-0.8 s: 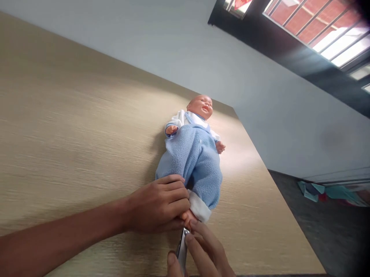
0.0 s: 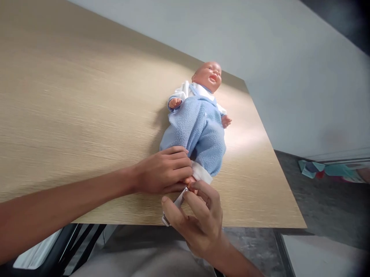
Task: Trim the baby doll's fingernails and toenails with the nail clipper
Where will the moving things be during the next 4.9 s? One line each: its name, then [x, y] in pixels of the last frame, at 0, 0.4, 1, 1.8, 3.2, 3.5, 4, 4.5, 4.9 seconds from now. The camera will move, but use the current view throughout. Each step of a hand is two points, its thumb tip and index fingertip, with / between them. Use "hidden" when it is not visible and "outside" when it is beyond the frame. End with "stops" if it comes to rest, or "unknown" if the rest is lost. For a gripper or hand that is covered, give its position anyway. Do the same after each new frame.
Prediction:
metal nail clipper: [175, 205] [168, 201] [200, 193] [180, 188] [187, 198] [188, 198] [184, 198] stops
left hand: [193, 183]/[186, 180] [192, 179]/[186, 180] [188, 184]/[190, 182] [182, 181]/[187, 180] [181, 177]/[182, 173] [183, 178]/[184, 173] stops
right hand: [175, 203]/[164, 201] [179, 199]/[165, 188] [187, 191]/[206, 181] [184, 188]/[181, 177] [183, 198]/[187, 197] [185, 196]/[187, 196] [183, 195]/[183, 198] [181, 195]/[181, 203] [183, 194]/[180, 203]

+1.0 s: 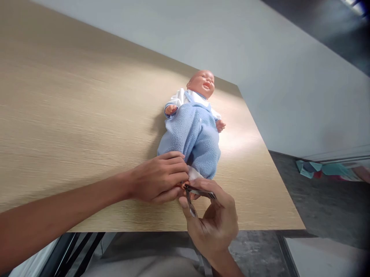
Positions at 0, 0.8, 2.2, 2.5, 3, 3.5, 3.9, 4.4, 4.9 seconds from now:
metal nail clipper: [195, 197] [177, 192] [184, 202] [184, 202] [181, 203] [179, 204] [180, 205] [181, 208] [182, 207]
left hand: [185, 188]/[187, 186] [179, 186]/[184, 184] [178, 181]/[179, 177] [180, 182]/[181, 177] [180, 182]/[181, 177] [182, 182]/[181, 177] [182, 181]/[181, 178] [180, 180]/[183, 171] [185, 179]/[184, 171]
right hand: [183, 196]/[200, 185] [181, 192]/[178, 182] [180, 202]/[184, 202] [182, 200]/[183, 201] [180, 199]/[180, 202] [178, 200]/[178, 207] [180, 198]/[177, 208] [177, 204]/[180, 203] [179, 203]/[181, 202]

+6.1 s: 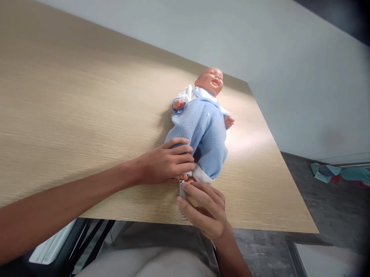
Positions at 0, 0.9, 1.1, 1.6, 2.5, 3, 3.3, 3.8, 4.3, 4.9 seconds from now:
metal nail clipper: [183, 199] [178, 198] [177, 198] [177, 198] [174, 198] [172, 198] [172, 197] [170, 197] [171, 196] [187, 209]
left hand: [192, 175]/[191, 169] [192, 174]/[191, 169] [192, 174]/[190, 169] [192, 174]/[191, 169] [191, 175]/[194, 167] [190, 170]/[191, 161] [191, 172]/[190, 161] [189, 169]/[190, 162] [189, 167]/[191, 161] [186, 171]/[191, 164]
right hand: [186, 198]/[178, 200] [188, 197]/[172, 197] [188, 197]/[172, 196] [188, 198]/[173, 197] [186, 195]/[170, 194] [184, 197]/[168, 195] [183, 197]/[169, 195] [183, 198]/[166, 195] [181, 198]/[167, 194] [189, 204]/[186, 201]

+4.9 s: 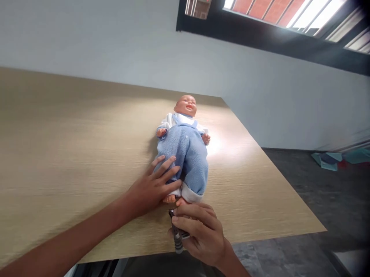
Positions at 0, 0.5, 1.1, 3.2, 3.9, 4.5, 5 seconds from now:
metal nail clipper: [176, 229] [205, 172] [183, 109] [175, 123] [172, 120] stops
left hand: [176, 190]/[181, 183] [171, 167]/[177, 149] [172, 123]/[171, 124] [171, 126]/[175, 119] stops
right hand: [178, 224]/[174, 222] [203, 181]/[203, 161] [179, 113]/[183, 108] [173, 130]/[175, 124] [171, 127]/[172, 118] [176, 126]/[176, 111] [176, 127]/[175, 109]

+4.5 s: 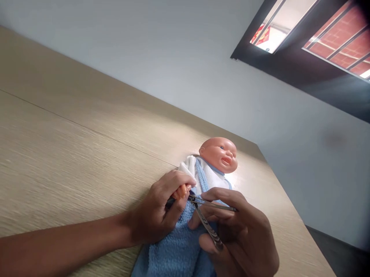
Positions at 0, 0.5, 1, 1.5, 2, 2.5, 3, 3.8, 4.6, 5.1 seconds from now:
metal nail clipper: [207, 215] [202, 210] [196, 216] [189, 217] [210, 211] [199, 219] [188, 222] [183, 229] [184, 225] [176, 225]
right hand: [202, 237]/[212, 193] [198, 223]/[212, 192] [188, 230]/[191, 216] [195, 233]/[182, 221] [200, 218]/[215, 191] [195, 221]/[205, 209] [197, 234]/[185, 226] [197, 235]/[175, 229] [203, 226]/[183, 229] [199, 233]/[171, 232]

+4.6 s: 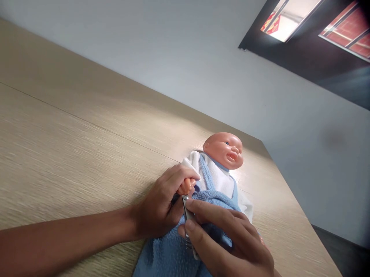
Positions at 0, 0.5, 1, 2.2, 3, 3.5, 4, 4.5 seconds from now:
metal nail clipper: [189, 222] [182, 222] [200, 224] [182, 219] [224, 264] outside outside outside
left hand: [188, 193]/[201, 181] [189, 192]/[201, 180] [190, 191]/[201, 169] [191, 191]/[204, 176] [189, 210]/[190, 216] [271, 266]/[288, 272] [259, 263]/[258, 261] [264, 257]/[272, 253]
right hand: [209, 223]/[188, 225] [206, 230]/[177, 228] [199, 226]/[194, 215] [213, 234]/[178, 231] [230, 240]/[225, 233] outside outside outside

